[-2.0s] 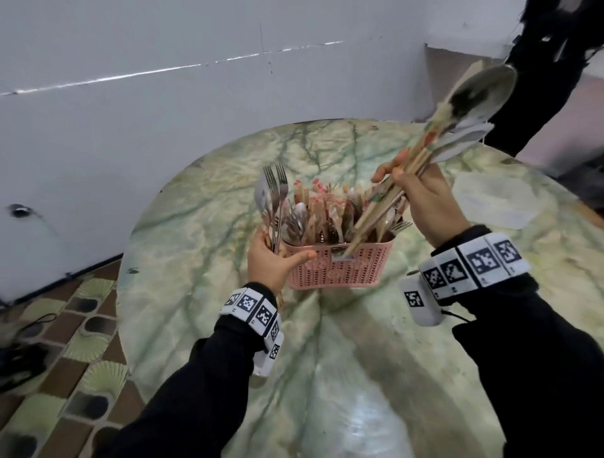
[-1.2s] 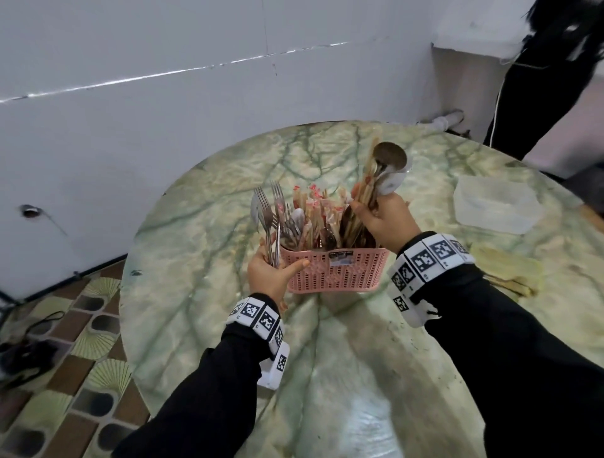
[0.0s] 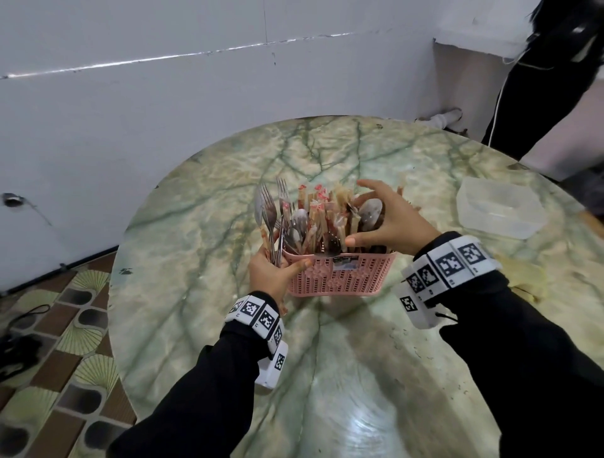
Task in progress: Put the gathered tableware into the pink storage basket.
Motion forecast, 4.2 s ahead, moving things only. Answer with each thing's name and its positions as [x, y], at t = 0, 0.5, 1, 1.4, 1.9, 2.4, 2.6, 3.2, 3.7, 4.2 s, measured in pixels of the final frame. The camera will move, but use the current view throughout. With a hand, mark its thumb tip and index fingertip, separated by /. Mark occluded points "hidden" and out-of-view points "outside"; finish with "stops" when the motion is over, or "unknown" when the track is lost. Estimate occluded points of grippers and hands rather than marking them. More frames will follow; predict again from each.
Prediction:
bunch of forks, spoons and chopsticks: [273, 229] [274, 231] [274, 230] [254, 226] [227, 188] [336, 132] [316, 143] [269, 176] [308, 181] [294, 206]
pink storage basket: [338, 272] [338, 273] [337, 273] [335, 274] [335, 274] [359, 272] stops
left hand: [310, 260]/[289, 247] [309, 263]/[289, 248] [309, 262]/[287, 247] [289, 256]/[269, 248] [261, 213]/[254, 213] [366, 165]/[366, 166] [346, 177]/[344, 175] [303, 198]/[299, 195] [327, 195]/[310, 198] [322, 211]/[287, 215]
right hand: [343, 239]/[353, 184] [346, 230]/[343, 204] [341, 222]/[339, 194] [349, 225]/[356, 174] [439, 218]/[431, 186] [376, 271]/[376, 240] stops

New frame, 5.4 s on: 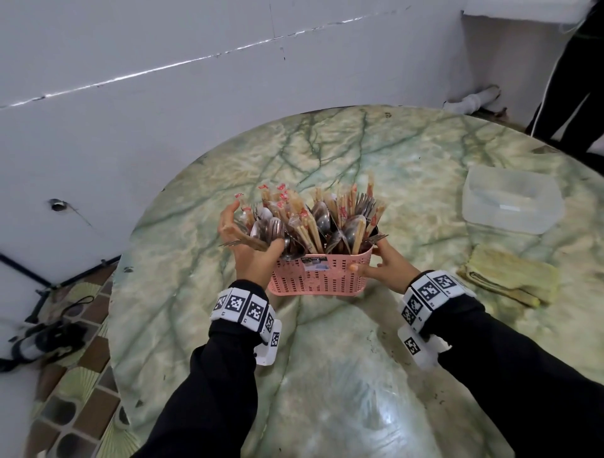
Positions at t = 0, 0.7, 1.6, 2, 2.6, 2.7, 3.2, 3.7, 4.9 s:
metal spoon: hidden hidden [113, 168] [303, 212] [314, 237] hidden hidden hidden hidden
left hand: [282, 238]/[243, 196] [262, 261]/[252, 241] [185, 178]/[169, 170] [315, 216]/[312, 200] [327, 233]/[305, 205] [318, 229]/[320, 217] [275, 255]/[207, 233] [294, 246]/[286, 224] [244, 206]/[250, 207]
right hand: [350, 267]/[355, 237] [350, 267]/[354, 236] [350, 267]/[354, 237] [351, 267]/[354, 238] [351, 267]/[356, 235] [350, 269]/[355, 237] [342, 259]/[358, 212] [347, 222]/[357, 209] [345, 245]/[359, 214]

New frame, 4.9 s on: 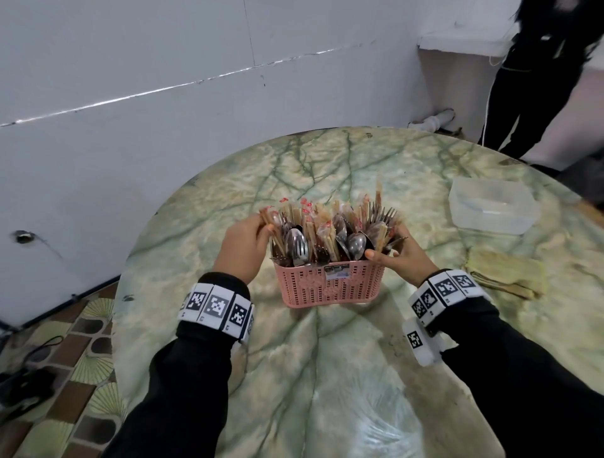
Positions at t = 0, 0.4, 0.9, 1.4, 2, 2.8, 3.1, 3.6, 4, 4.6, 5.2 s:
pink storage basket: [329, 282] [329, 283] [329, 283] [331, 276] [343, 223] stops
folded yellow cloth: [506, 273] [506, 273] [506, 273] [506, 273] [506, 273] [506, 273] [506, 273] [499, 271] [493, 269] [470, 274] [504, 292]
left hand: [268, 222]/[272, 223] [294, 234]/[283, 232] [254, 229]/[261, 218] [308, 272]/[284, 249] [321, 220]/[304, 204] [371, 277]/[357, 252] [446, 300]/[420, 272] [499, 322]/[462, 293] [499, 319]/[464, 289] [515, 317]/[460, 290] [531, 324]/[468, 292]
right hand: [364, 253]/[374, 224] [365, 254]/[374, 225] [363, 268]/[375, 231] [356, 272]/[376, 246] [365, 218]/[382, 200] [417, 293]/[416, 270] [480, 295]/[469, 272] [519, 293]/[500, 271] [514, 285]/[497, 261] [509, 293]/[476, 265] [553, 295]/[521, 289]

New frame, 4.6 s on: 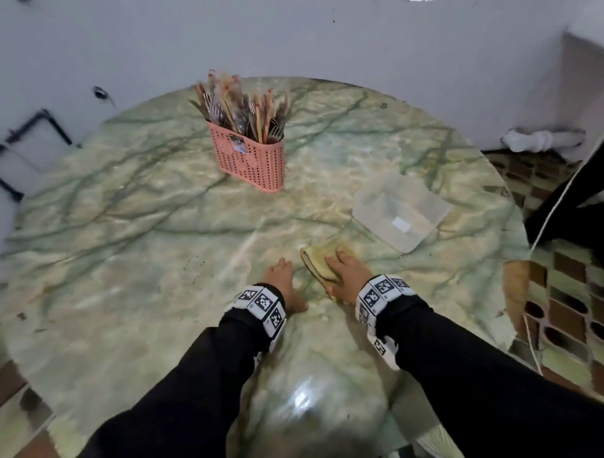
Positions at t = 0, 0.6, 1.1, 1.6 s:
folded yellow cloth: [327, 262] [336, 289] [404, 195] [382, 212]
left hand: [307, 304]/[289, 261] [317, 319]/[291, 265] [349, 275]/[326, 264] [407, 228]/[370, 210]
right hand: [326, 287]/[326, 252] [356, 309]/[339, 289] [418, 201]/[404, 189] [394, 227]/[380, 211]

